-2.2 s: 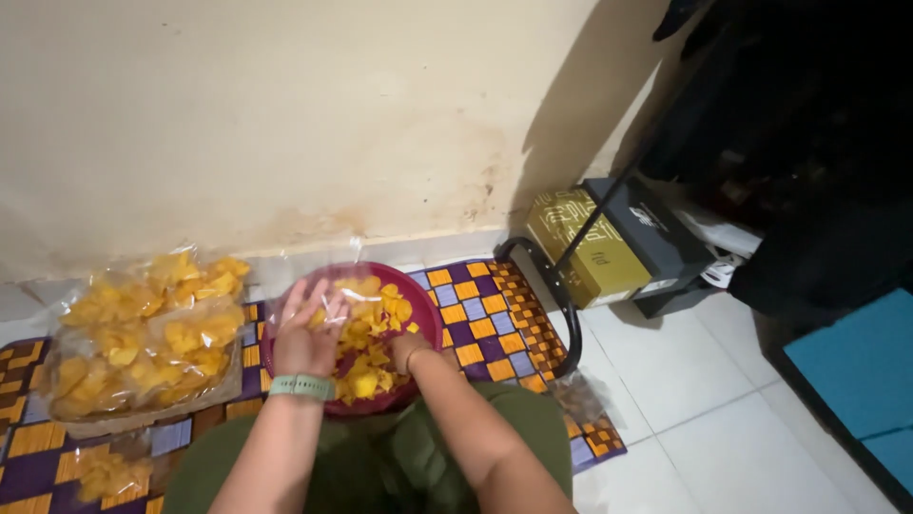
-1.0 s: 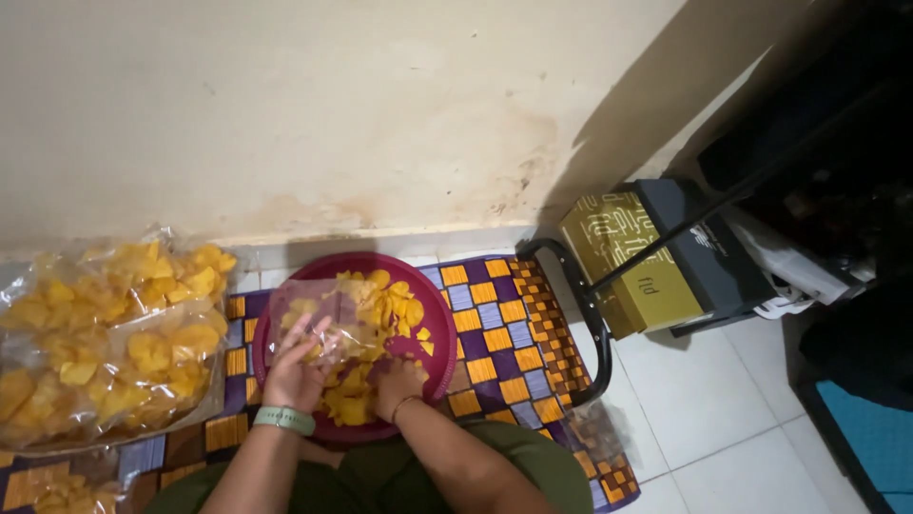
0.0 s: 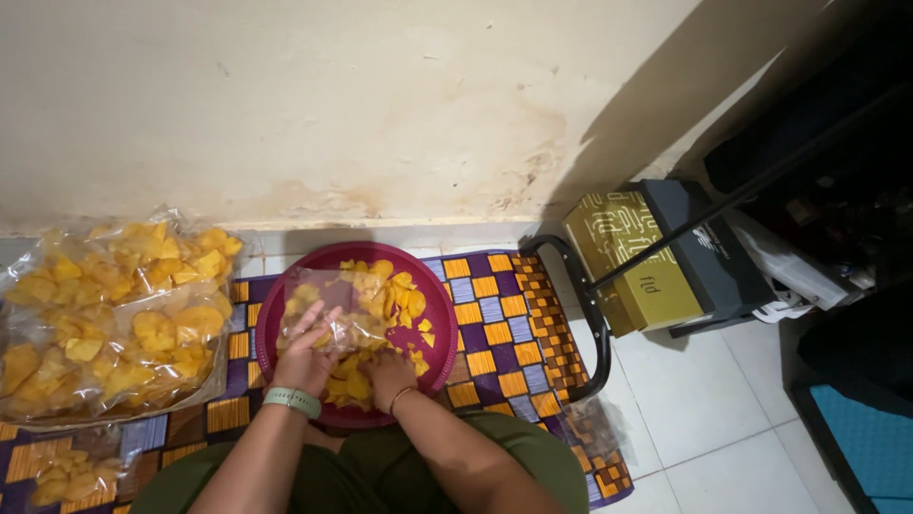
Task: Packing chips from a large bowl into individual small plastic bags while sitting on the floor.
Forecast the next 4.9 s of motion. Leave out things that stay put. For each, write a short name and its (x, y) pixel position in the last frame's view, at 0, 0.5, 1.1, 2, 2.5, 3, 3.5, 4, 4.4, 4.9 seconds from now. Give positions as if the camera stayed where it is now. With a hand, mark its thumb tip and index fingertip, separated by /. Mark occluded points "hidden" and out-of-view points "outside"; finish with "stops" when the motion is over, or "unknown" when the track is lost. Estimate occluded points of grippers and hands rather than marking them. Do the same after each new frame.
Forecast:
large yellow chip: hidden hidden (373, 337) (365, 333) (380, 314) (378, 320) (367, 326) (393, 311) (395, 311) (382, 317)
left hand: (324, 326)/(317, 301) (323, 326)/(316, 303) (331, 328)/(323, 304) (341, 335)/(337, 309) (334, 322)/(330, 305) (321, 320)/(317, 298) (340, 334)/(336, 311) (333, 327)/(330, 302) (340, 333)/(337, 306) (341, 334)/(338, 307)
right hand: (365, 392)/(364, 366) (380, 368)/(377, 365) (381, 336)/(378, 324) (379, 331)/(379, 320) (394, 314)/(394, 303) (389, 316)/(388, 305) (381, 322)/(382, 312) (406, 311)/(406, 307) (404, 312)/(404, 310) (392, 316)/(397, 311)

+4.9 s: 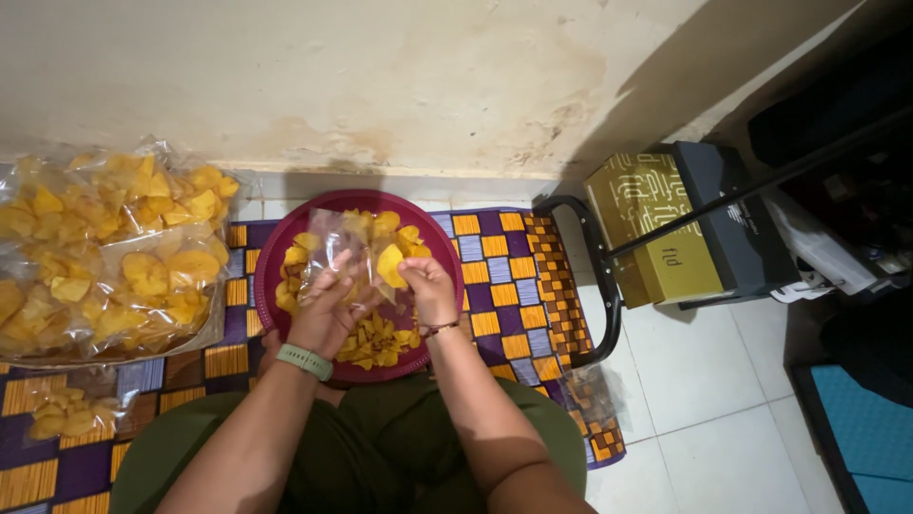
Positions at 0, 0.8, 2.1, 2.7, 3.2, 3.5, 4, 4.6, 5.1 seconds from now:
small clear plastic bag: (351, 257) (364, 254) (364, 263) (342, 249) (327, 249) (333, 249) (367, 266) (367, 268) (332, 251)
large yellow chip: (391, 266) (407, 254) (363, 276) (331, 266) (318, 266) (317, 269) (346, 280) (352, 280) (322, 271)
yellow chip: hidden hidden hidden hidden hidden hidden (409, 251) (375, 270) (339, 255)
left hand: (348, 280)/(345, 252) (345, 282)/(342, 259) (355, 285)/(352, 275) (334, 280)/(333, 242) (332, 271)/(316, 262) (337, 276)/(330, 248) (372, 289)/(365, 257) (372, 295)/(367, 276) (350, 275)/(341, 261)
right hand: (402, 265)/(406, 260) (412, 263)/(426, 253) (447, 240)/(441, 229) (371, 319)/(373, 321) (381, 315)/(381, 312) (396, 292)/(395, 288) (420, 260)/(423, 254) (413, 260)/(404, 255) (377, 339)/(381, 332)

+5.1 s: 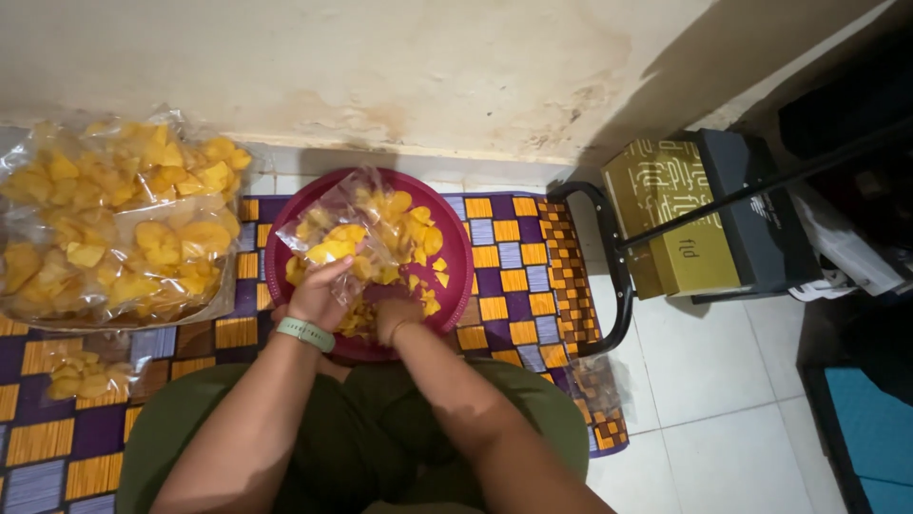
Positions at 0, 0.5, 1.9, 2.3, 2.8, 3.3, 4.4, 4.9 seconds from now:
small clear plastic bag: (340, 231) (338, 233) (342, 231) (340, 235) (339, 233) (350, 235) (367, 255) (360, 257)
large yellow chip: (330, 251) (327, 254) (326, 250) (325, 253) (323, 253) (326, 253) (349, 266) (340, 263)
yellow chip: hidden hidden hidden hidden hidden (427, 210) (377, 245) (369, 245)
left hand: (358, 257)/(348, 242) (353, 260)/(346, 243) (346, 259)/(338, 253) (349, 260)/(339, 248) (348, 259)/(337, 248) (347, 261)/(337, 251) (373, 278)/(365, 267) (376, 274)/(367, 255)
right hand: (383, 322)/(388, 315) (386, 307)/(395, 306) (374, 303)/(377, 282) (383, 288)/(388, 287) (399, 272)/(399, 276) (443, 213)/(440, 209) (397, 239)/(396, 231) (391, 267)/(389, 258)

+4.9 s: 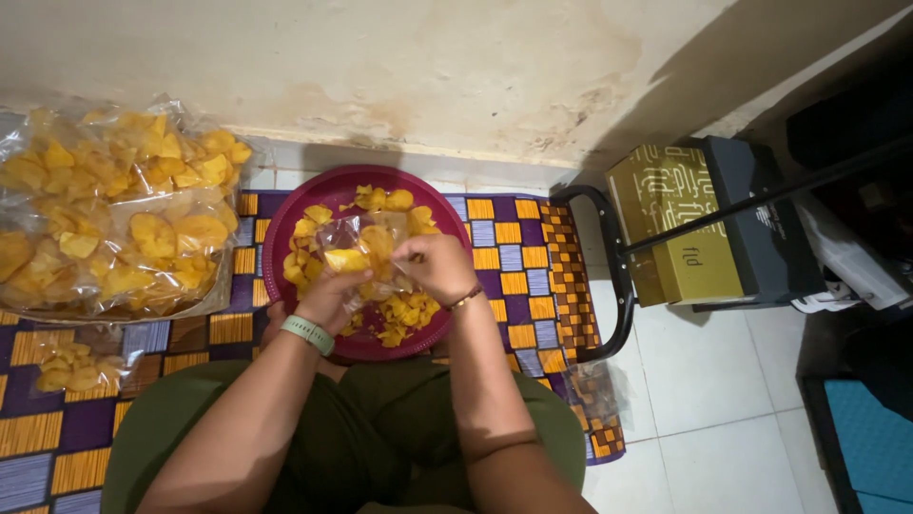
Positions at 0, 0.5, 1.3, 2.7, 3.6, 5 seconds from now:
small clear plastic bag: (365, 254) (334, 226) (330, 227) (359, 239) (319, 221) (365, 244)
large yellow chip: (345, 260) (313, 247) (310, 248) (330, 256) (291, 244) (331, 254)
yellow chip: (375, 243) (340, 220) (336, 221) hidden hidden hidden
yellow chip: hidden hidden hidden (365, 233) (319, 213) hidden
left hand: (381, 272)/(373, 252) (348, 253)/(333, 240) (341, 257)/(328, 237) (361, 266)/(349, 247) (322, 245)/(316, 231) (360, 269)/(356, 250)
right hand: (396, 266)/(395, 257) (392, 276)/(388, 262) (392, 312)/(402, 292) (399, 253)/(399, 243) (410, 271)/(419, 256) (413, 221)/(422, 221)

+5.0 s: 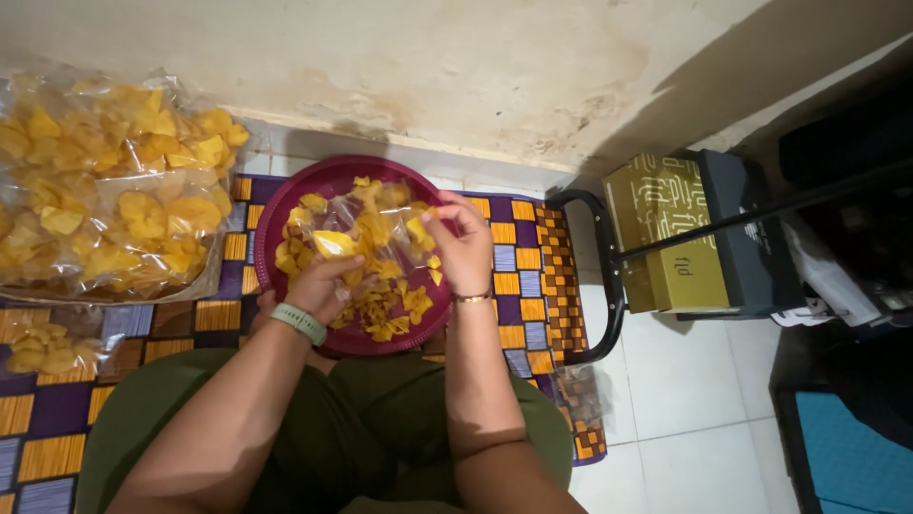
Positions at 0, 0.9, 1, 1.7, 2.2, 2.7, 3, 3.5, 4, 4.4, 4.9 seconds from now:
small clear plastic bag: (371, 237) (364, 237) (362, 236) (326, 217) (373, 241) (384, 268) (381, 280) (384, 288) (398, 288) (410, 281) (435, 268)
large yellow chip: (334, 244) (333, 244) (329, 241) (300, 236) hidden hidden hidden hidden hidden hidden hidden
yellow chip: (418, 228) (370, 248) (372, 254) hidden hidden hidden hidden hidden hidden hidden hidden
left hand: (362, 261)/(359, 242) (367, 266)/(360, 233) (364, 264)/(356, 236) (345, 245)/(342, 241) (322, 224)/(337, 206) (351, 253)/(355, 237) (341, 253)/(346, 238) (333, 260)/(337, 251) (329, 265)/(335, 260) (341, 252)/(340, 244) (355, 253)/(352, 251)
right hand: (423, 217)/(432, 217) (383, 244)/(386, 233) (394, 231)/(396, 224) (361, 263)/(354, 259) (414, 220)/(398, 205) (416, 235)/(399, 229) (418, 244)/(401, 225) (425, 252)/(417, 250) (428, 254)/(425, 253) (431, 255)/(430, 257) (442, 238)/(427, 245)

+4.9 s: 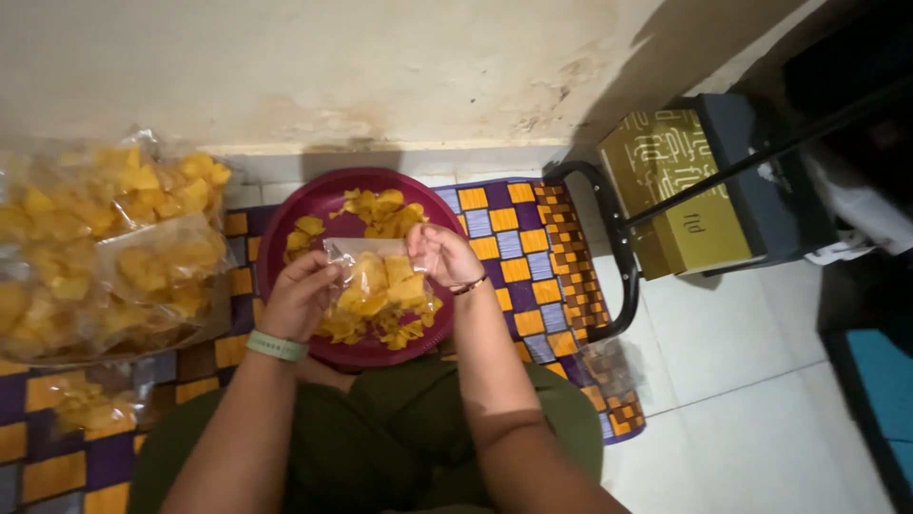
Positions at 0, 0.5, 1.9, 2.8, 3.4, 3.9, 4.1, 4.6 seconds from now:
small clear plastic bag: (379, 277) (369, 268) (108, 270) (94, 268) stops
left hand: (335, 268)/(332, 267) (337, 256)/(338, 251) (133, 275)/(63, 295) (172, 246)/(91, 255) (191, 235)/(158, 236) (224, 245)/(169, 200) (315, 260)/(283, 218) (414, 315)/(426, 275)
right hand: (422, 236)/(410, 246) (391, 256)/(395, 239) (412, 243)/(409, 222) (403, 254)/(406, 234) (410, 255)/(409, 241) (550, 362)/(563, 368) (585, 394)/(598, 385) (604, 398)/(611, 386)

